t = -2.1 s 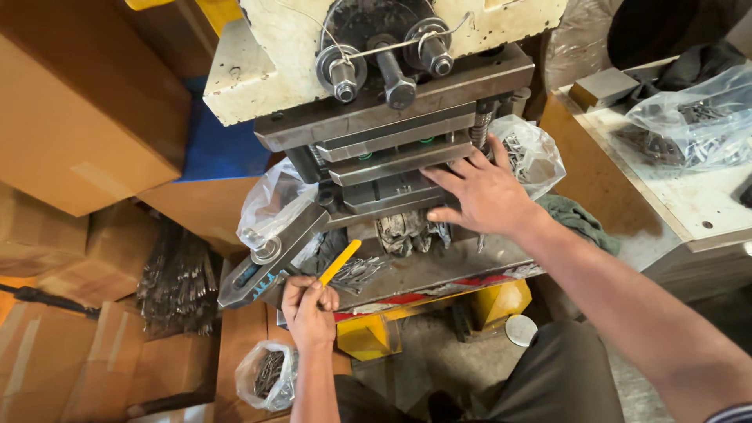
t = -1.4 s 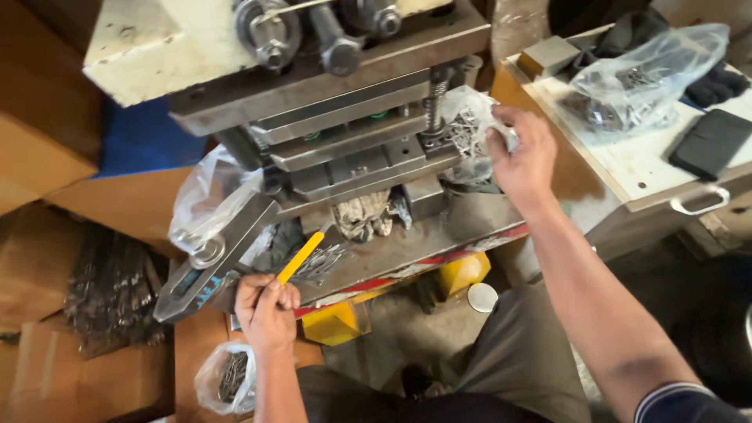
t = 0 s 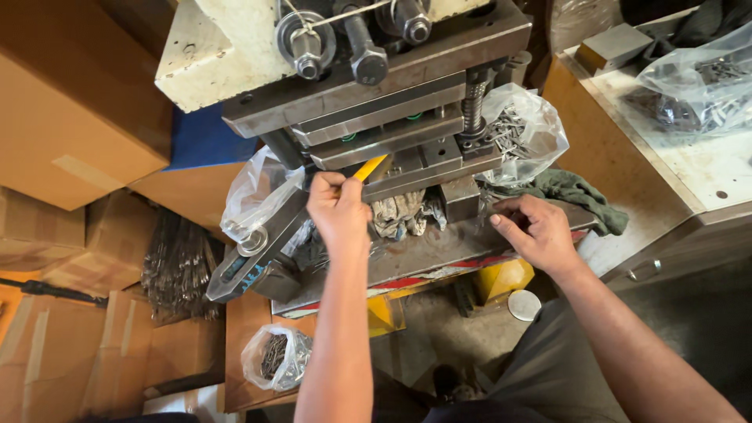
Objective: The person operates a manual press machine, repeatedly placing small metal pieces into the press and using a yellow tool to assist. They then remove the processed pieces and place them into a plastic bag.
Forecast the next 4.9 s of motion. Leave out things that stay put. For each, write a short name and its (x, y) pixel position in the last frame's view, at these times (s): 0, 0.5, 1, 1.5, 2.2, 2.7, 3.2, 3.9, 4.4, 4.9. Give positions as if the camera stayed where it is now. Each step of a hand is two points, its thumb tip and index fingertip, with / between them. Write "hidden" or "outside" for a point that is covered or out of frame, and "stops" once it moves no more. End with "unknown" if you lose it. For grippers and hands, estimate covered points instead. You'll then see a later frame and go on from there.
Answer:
yellow-handled flat tool: (368, 169) (374, 171) (386, 165) (416, 165) (332, 255) (338, 255) (336, 249) (330, 254) (328, 250) (326, 248)
left hand: (356, 179)/(348, 182) (364, 177)/(357, 183) (377, 171)/(370, 174) (397, 183)/(390, 188) (310, 275)/(302, 277) (315, 275)/(308, 276) (316, 269)/(311, 270) stops
right hand: (494, 220)/(500, 210) (492, 221)/(500, 210) (492, 222)/(501, 211) (491, 219)/(502, 209) (409, 204)/(405, 156) (437, 172)/(426, 165) (432, 165)/(431, 151) (388, 165)/(403, 121) (381, 163)/(408, 118) (360, 160)/(376, 113)

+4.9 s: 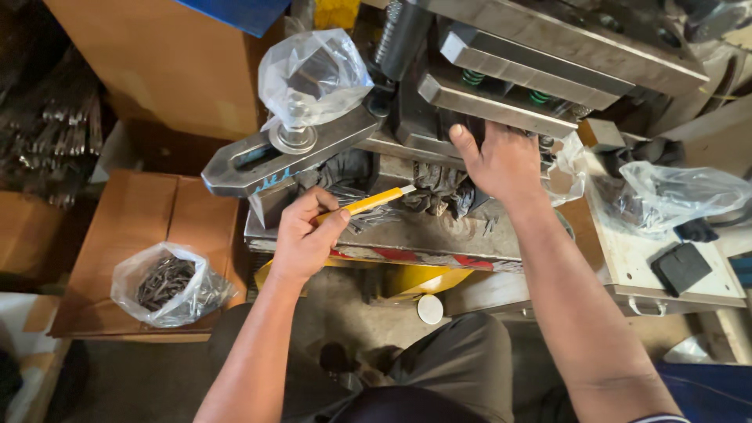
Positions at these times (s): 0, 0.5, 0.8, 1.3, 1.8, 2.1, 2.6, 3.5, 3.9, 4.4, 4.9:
yellow-handled flat tool: (370, 202) (374, 207) (372, 213) (376, 214) (370, 218) (372, 216) (370, 211) (376, 204) (376, 208) stops
small bunch of metal pins: hidden hidden hidden hidden (525, 228) (491, 233) stops
left hand: (346, 214)/(337, 214) (346, 218)/(338, 215) (342, 223)/(335, 218) (345, 224)/(342, 217) (340, 228)/(337, 220) (341, 225)/(336, 219) (339, 220)/(332, 213) (351, 213)/(342, 216) (356, 217)/(346, 220) stops
right hand: (455, 132)/(486, 96) (486, 189)/(507, 155) (534, 241)/(537, 232) (516, 234)/(523, 226) (524, 239)/(532, 230) (520, 227)/(516, 216) (513, 227)/(520, 222) (501, 175)/(501, 168) (465, 160)/(487, 126) (451, 140)/(480, 107) (454, 136)/(481, 106)

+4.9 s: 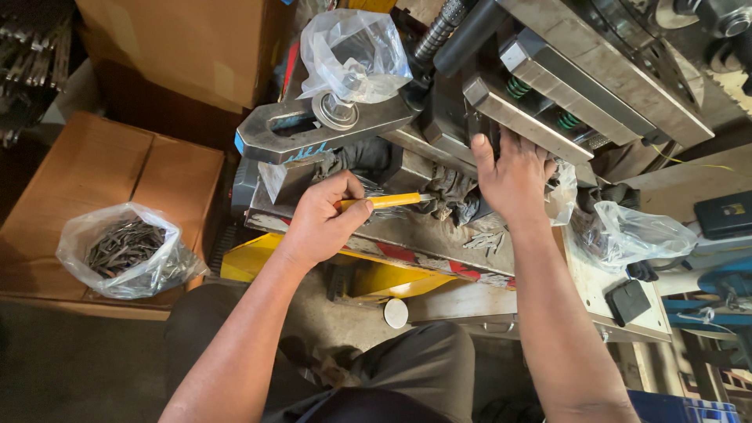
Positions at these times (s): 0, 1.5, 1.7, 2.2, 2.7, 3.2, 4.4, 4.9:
yellow-handled flat tool: (390, 201) (390, 198) (391, 195) (390, 198) (393, 193) (398, 197) (451, 129) (472, 136)
left hand: (371, 206)/(359, 210) (367, 206)/(357, 208) (368, 204)/(359, 206) (369, 202)/(359, 205) (371, 197)/(360, 198) (367, 195)/(359, 195) (425, 135)/(413, 133) (450, 137)/(445, 141)
right hand: (478, 141)/(505, 117) (467, 160)/(513, 123) (467, 163)/(516, 124) (476, 161)/(526, 124) (485, 183)/(529, 144) (524, 251)/(521, 245) (514, 252)/(519, 248) (514, 254)/(518, 250)

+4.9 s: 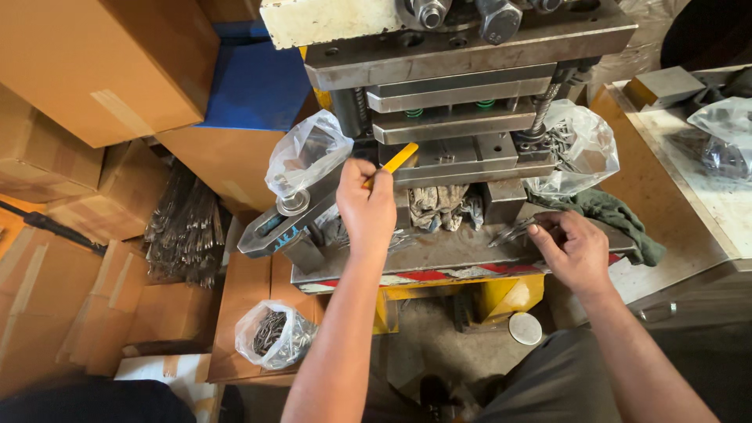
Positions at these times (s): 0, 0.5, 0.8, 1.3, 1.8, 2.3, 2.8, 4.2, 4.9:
yellow-handled flat tool: (398, 160) (400, 161) (392, 165) (368, 234) (375, 234) (365, 240) (375, 235) stops
left hand: (382, 171)/(377, 177) (382, 179)/(373, 181) (373, 185)/(363, 188) (343, 248)/(336, 250) (356, 246)/(350, 251) stops
right hand: (530, 229)/(540, 222) (526, 232)/(536, 224) (525, 231)/(537, 223) (441, 232)/(448, 191) (363, 175)/(359, 168) (335, 197)/(327, 175) (387, 181)/(404, 134) (387, 193)/(385, 136) (403, 174)/(417, 115)

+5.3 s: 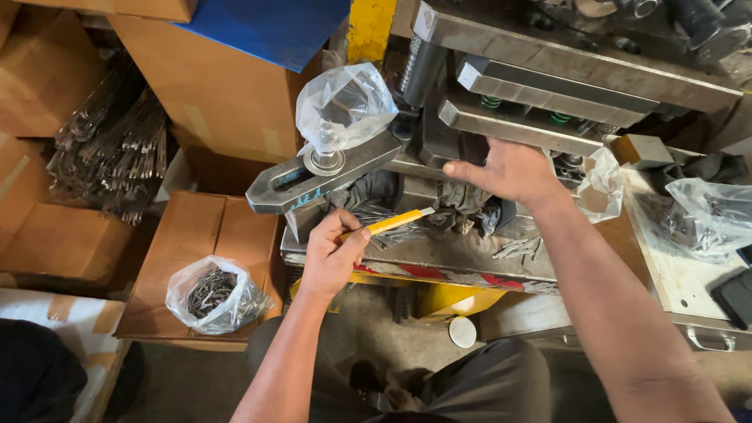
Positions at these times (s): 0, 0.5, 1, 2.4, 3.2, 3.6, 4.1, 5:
small thin metal pin: hidden hidden hidden (456, 235) (472, 231) (474, 137) hidden hidden
right hand: (448, 175)/(470, 118) (462, 204)/(471, 179) (431, 239)/(433, 230) (450, 237)/(455, 232) (457, 227)/(458, 220) (483, 159)/(480, 148) (454, 151)/(471, 120) (449, 166)/(477, 114)

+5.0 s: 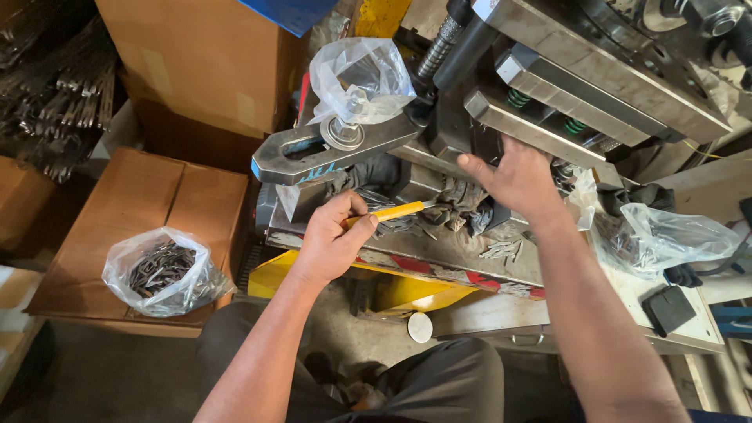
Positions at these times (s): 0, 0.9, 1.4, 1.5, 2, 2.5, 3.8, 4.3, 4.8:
yellow-handled flat tool: (395, 213) (398, 210) (407, 208) (407, 210) (403, 215) (401, 211) (460, 145) (476, 147) (467, 153)
left hand: (375, 220)/(364, 224) (373, 217)/(363, 221) (380, 214)/(371, 216) (379, 215)/(371, 216) (373, 221)/(367, 219) (370, 217)/(364, 216) (438, 148)/(430, 149) (452, 151)/(447, 152) (442, 158)/(436, 156)
right hand: (463, 163)/(495, 115) (463, 173)/(497, 115) (545, 255)/(539, 253) (559, 250)/(543, 254) (545, 258)/(538, 268) (542, 260)/(536, 269) (533, 266)/(533, 270) stops

